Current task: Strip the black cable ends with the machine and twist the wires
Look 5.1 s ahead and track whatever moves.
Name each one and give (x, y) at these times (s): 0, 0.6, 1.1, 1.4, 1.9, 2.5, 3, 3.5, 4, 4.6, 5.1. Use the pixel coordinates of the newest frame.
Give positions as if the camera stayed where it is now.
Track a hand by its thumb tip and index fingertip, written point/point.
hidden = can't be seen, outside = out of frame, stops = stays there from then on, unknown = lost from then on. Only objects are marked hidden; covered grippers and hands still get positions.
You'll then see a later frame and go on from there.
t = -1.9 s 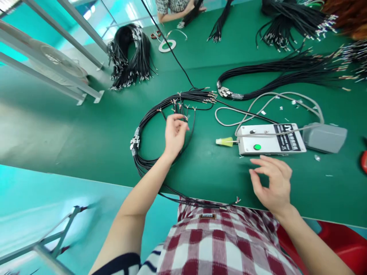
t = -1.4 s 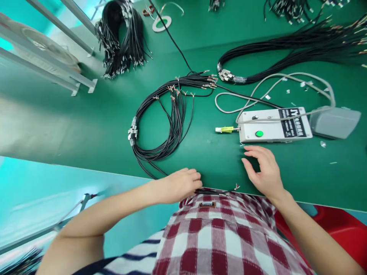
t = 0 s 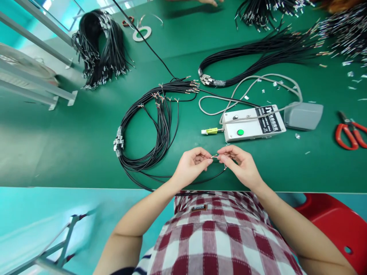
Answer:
black cable with stripped end: (161, 176) (159, 176) (159, 176) (160, 177) (159, 175) (158, 177) (159, 179) (157, 179) (154, 172) stops
left hand: (217, 159)/(210, 159) (213, 157)/(206, 156) (214, 154)/(211, 152) (209, 150)/(207, 151) (211, 156)/(205, 157) (214, 156)/(211, 153) (204, 152)/(204, 154) (201, 147)/(201, 151) (198, 132)/(196, 134) (199, 131)/(198, 133) (196, 132)/(195, 134)
right hand: (219, 157)/(218, 154) (212, 153)/(212, 154) (210, 155)/(212, 158) (211, 155)/(213, 158) (206, 153)/(207, 152) (206, 156)/(209, 157) (213, 153)/(211, 154) (210, 146)/(209, 147) (214, 127)/(212, 135) (219, 132)/(215, 130) (250, 143)/(241, 137)

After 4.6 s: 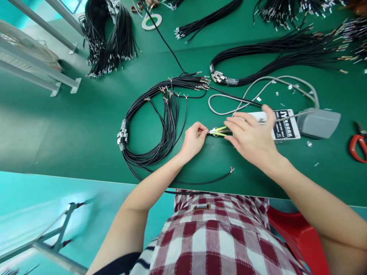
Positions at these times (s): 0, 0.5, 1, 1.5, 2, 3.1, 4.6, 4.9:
black cable with stripped end: (161, 170) (161, 168) (150, 159) (173, 156) stops
black cable with stripped end: (178, 183) (178, 183) (178, 183) (178, 184) (179, 183) (177, 186) (172, 187) (165, 187)
left hand: (208, 131)/(206, 133) (204, 132)/(203, 133) (155, 103)/(142, 98) (228, 173)/(224, 175) (229, 171)/(223, 172) (226, 164)/(225, 171) (218, 157)/(213, 161) (211, 153)/(211, 158)
right hand: (230, 134)/(226, 131) (261, 148)/(253, 142) (244, 169)/(240, 163) (240, 166)/(239, 165) (229, 165)/(230, 167) (225, 163)/(224, 163) (219, 161)/(220, 155) (220, 152)/(220, 154)

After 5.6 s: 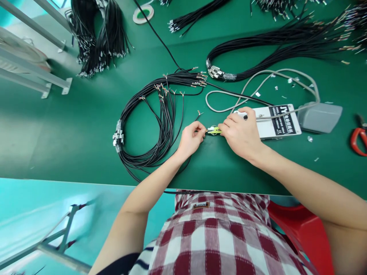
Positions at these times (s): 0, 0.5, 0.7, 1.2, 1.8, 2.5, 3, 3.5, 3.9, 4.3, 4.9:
black cable with stripped end: (163, 177) (164, 177) (164, 177) (154, 165) hidden hidden hidden hidden hidden hidden hidden
black cable with stripped end: hidden hidden hidden hidden (170, 194) (164, 184) stops
black cable with stripped end: hidden hidden hidden hidden (171, 196) (172, 187) stops
left hand: (207, 130)/(205, 133) (207, 130)/(205, 133) (206, 130)/(204, 132) (166, 97)/(163, 98) (194, 213)/(207, 204) (198, 175)/(204, 172) (218, 159)/(219, 161) (215, 157)/(219, 160) (220, 159)/(217, 161) (221, 160)/(215, 162) (221, 159)/(213, 159)
right hand: (222, 124)/(223, 134) (257, 140)/(256, 138) (256, 146)/(255, 146) (248, 153)/(251, 152) (241, 157)/(239, 153) (242, 160)/(238, 155) (230, 157)/(223, 154) (224, 150)/(222, 151) (227, 148)/(223, 151) (226, 150)/(222, 154) (222, 155)/(220, 160)

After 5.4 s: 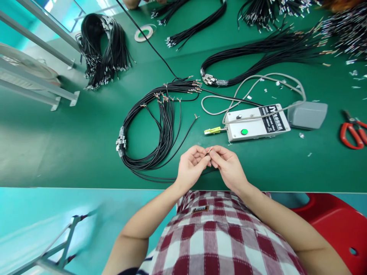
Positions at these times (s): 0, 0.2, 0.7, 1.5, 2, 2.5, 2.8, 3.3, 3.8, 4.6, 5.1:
left hand: (215, 156)/(207, 155) (215, 157)/(205, 152) (213, 155)/(209, 155) (213, 156)/(208, 157) (211, 159)/(212, 161) (210, 150)/(205, 155) (210, 151)/(205, 156) (212, 153)/(209, 151) (218, 153)/(217, 146) (208, 154)/(212, 157) (209, 148)/(207, 152)
right hand: (209, 150)/(208, 153) (209, 153)/(208, 155) (214, 153)/(213, 155) (216, 154)/(216, 154) (217, 154)/(217, 159) (219, 155)/(217, 155) (209, 153)/(210, 147) (210, 153)/(211, 154) (209, 155)/(213, 155) (214, 154)/(212, 156) (211, 151)/(212, 151)

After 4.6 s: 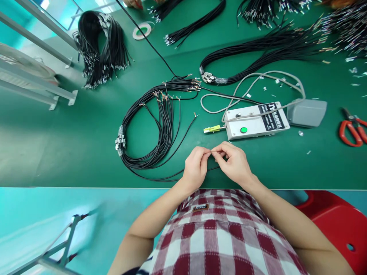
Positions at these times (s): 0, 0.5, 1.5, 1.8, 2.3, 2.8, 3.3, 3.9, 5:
black cable with stripped end: (163, 178) (161, 179) (158, 170) (159, 170) (160, 170) (152, 162) hidden hidden hidden
left hand: (208, 153)/(211, 156) (208, 147)/(207, 150) (202, 129)/(200, 131) (202, 129)/(201, 131) (201, 129)/(200, 131) (169, 104)/(164, 101) (176, 141)/(179, 139) (221, 162)/(221, 164) (222, 156)/(218, 160)
right hand: (214, 152)/(212, 155) (210, 149)/(212, 150) (214, 126)/(208, 130) (215, 127)/(211, 128) (249, 141)/(245, 142) (241, 147)/(240, 146) (226, 160)/(223, 154) (234, 154)/(231, 151) (225, 151)/(222, 152)

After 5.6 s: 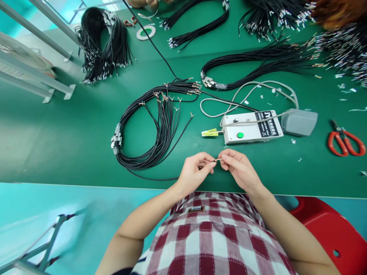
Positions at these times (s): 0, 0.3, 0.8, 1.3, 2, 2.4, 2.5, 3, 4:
left hand: (220, 162)/(215, 164) (216, 162)/(215, 164) (213, 163)/(216, 165) (215, 164)/(215, 168) (214, 158)/(213, 162) stops
right hand: (221, 155)/(220, 159) (217, 163)/(218, 159) (217, 163)/(217, 159) (219, 162)/(217, 162) (218, 160)/(217, 156) (216, 158)/(217, 151) (216, 158)/(215, 154) (217, 162)/(215, 165) (218, 161)/(215, 158)

